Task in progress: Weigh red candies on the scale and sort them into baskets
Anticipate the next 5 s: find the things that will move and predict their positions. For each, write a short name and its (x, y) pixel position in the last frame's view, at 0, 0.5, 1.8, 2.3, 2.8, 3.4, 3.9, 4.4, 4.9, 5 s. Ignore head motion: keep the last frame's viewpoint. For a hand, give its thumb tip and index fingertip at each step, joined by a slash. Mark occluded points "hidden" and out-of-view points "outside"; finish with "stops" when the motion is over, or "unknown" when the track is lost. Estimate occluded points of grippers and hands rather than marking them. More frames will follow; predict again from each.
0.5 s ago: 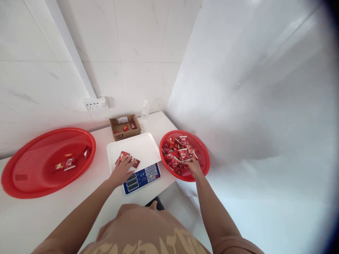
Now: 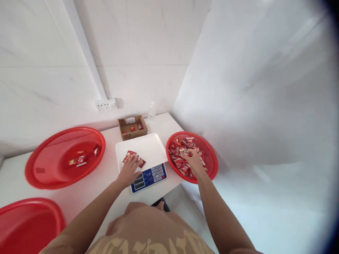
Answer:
red plastic basket: (66, 157) (66, 157) (66, 157) (66, 157) (66, 157) (66, 157) (21, 171) outside (20, 173) (20, 173)
red candy packet with white lettering: (185, 154) (152, 152) (143, 154) stops
small orange-red candy: hidden hidden (154, 158) (146, 160) (138, 162) stops
left hand: (139, 171)/(141, 162) (132, 172)/(131, 161) (128, 169)/(129, 159) (94, 175)/(93, 169) (88, 176)/(93, 176) (41, 201)/(59, 187) (22, 204)/(21, 205) (27, 192)/(14, 196) (130, 165)/(126, 153) (137, 164)/(132, 152)
right hand: (181, 154)/(184, 153) (153, 157)/(153, 153) (153, 159)/(153, 153) unknown

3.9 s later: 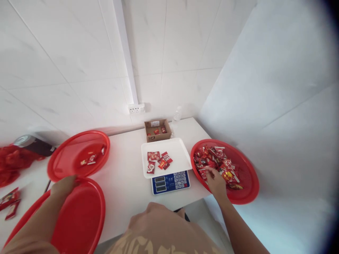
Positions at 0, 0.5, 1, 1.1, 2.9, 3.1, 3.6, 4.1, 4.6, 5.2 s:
red plastic basket: (79, 156) (50, 167) (79, 157) stops
red patterned candy packet: (153, 156) (153, 156) (153, 156) (155, 155) (117, 155) stops
red candy packet with white logo: (151, 167) (151, 167) (153, 165) hidden (110, 173) stops
pink-red square candy packet: hidden hidden hidden hidden (209, 171) (213, 161) (158, 158) stops
left hand: (76, 181)/(76, 181) (80, 172)/(72, 173) (154, 165)/(151, 154) (161, 166)/(157, 154) (140, 161)/(137, 154) (144, 162)/(142, 156) (145, 166)/(143, 159) (150, 165)/(148, 158) (148, 166)/(147, 161) (149, 168)/(148, 162)
right hand: (207, 172)/(204, 169) (208, 173)/(204, 170) (202, 174)/(202, 170) (202, 174)/(201, 170) (215, 170)/(214, 170) (215, 164)/(213, 163) (209, 162)/(207, 158) (196, 172)/(201, 162) (207, 172)/(207, 162) (218, 161)/(224, 159)

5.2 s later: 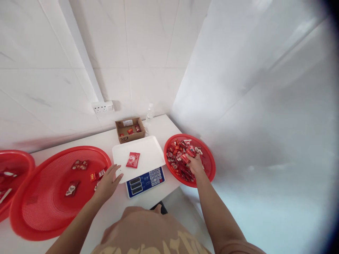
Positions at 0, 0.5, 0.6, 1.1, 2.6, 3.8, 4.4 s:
bunch of red candy packets: (189, 155) (157, 149) (156, 150) (151, 156) (141, 184) (112, 185) (123, 186)
small dark red candy: hidden hidden hidden hidden hidden (176, 160) (140, 147)
left hand: (121, 174)/(120, 167) (120, 176)/(120, 168) (119, 177)/(119, 169) (123, 177)/(123, 169) (139, 172)/(144, 175) (111, 174)/(117, 176) (122, 173)/(129, 177)
right hand: (185, 154)/(191, 152) (151, 153)/(156, 149) (149, 154)/(154, 150) (147, 153)/(148, 151) (140, 175)/(140, 169) (174, 162)/(175, 160) (151, 154)/(151, 147)

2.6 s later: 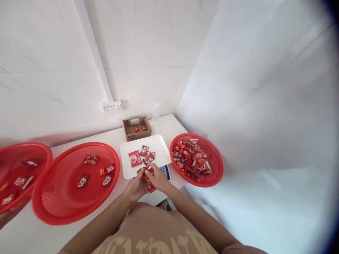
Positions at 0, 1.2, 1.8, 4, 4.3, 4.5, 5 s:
red plastic basket: hidden (10, 194) (10, 194) hidden (75, 156) (85, 156) (85, 156)
bunch of red candy packets: (148, 179) (120, 179) (131, 180) (168, 171) (166, 170) (168, 169) (175, 164)
small dark red candy: hidden (182, 158) (149, 143) stops
left hand: (146, 168)/(151, 171) (120, 169)/(125, 171) (129, 168)/(136, 172) unknown
right hand: (147, 170)/(147, 165) (180, 161)/(181, 159) (158, 152)/(158, 144) (166, 164)/(166, 162) (165, 163)/(165, 161) (168, 163)/(167, 161) (174, 158)/(174, 156)

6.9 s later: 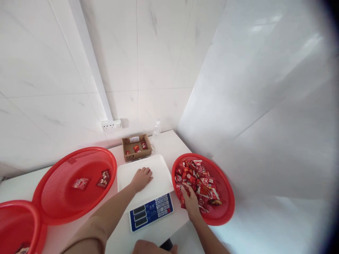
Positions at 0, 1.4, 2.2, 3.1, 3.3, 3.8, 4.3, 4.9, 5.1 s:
bunch of red candy packets: (184, 195) (175, 205) hidden hidden hidden hidden hidden hidden hidden
red candy packet with dark lettering: hidden (177, 203) (147, 181) stops
red candy packet with dark lettering: hidden (165, 203) (139, 195) (136, 181) (136, 180) (134, 185) stops
left hand: (152, 178)/(151, 175) (164, 193)/(166, 193) (142, 195)/(143, 195) (136, 187)/(134, 175) (138, 188)/(135, 176) (137, 197)/(132, 183) (133, 199)/(128, 183) (133, 192)/(131, 179) (132, 193)/(131, 181)
right hand: (182, 186)/(181, 184) (180, 195)/(177, 192) (182, 180)/(182, 172) (183, 185)/(186, 176) (182, 186)/(187, 178) (187, 192)/(186, 189) (186, 188)/(184, 188) (183, 186)/(182, 185) (187, 186)/(187, 189)

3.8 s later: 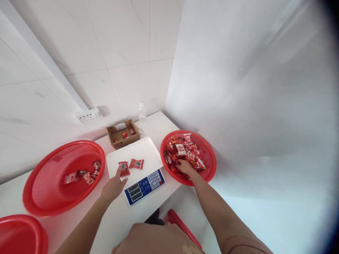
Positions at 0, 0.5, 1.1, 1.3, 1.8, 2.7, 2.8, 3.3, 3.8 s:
red and white candy packet: hidden hidden hidden hidden (145, 155) (133, 152) stops
few red candy packets: hidden hidden hidden (178, 167) (152, 168) (147, 184) (146, 181) (147, 176) (155, 180)
left hand: (127, 179)/(122, 168) (123, 182)/(117, 169) (123, 175)/(120, 165) (122, 177)/(120, 167) (126, 184)/(126, 172) (133, 183)/(133, 184) (132, 183)/(132, 185) (134, 186)/(133, 187) (133, 177)/(128, 170)
right hand: (176, 166)/(175, 164) (175, 163)/(173, 163) (172, 162)/(171, 161) (175, 161)/(175, 164) (148, 161)/(150, 165) (141, 174)/(140, 172) (142, 172)/(141, 165) (144, 166)/(145, 159) (152, 170)/(154, 170)

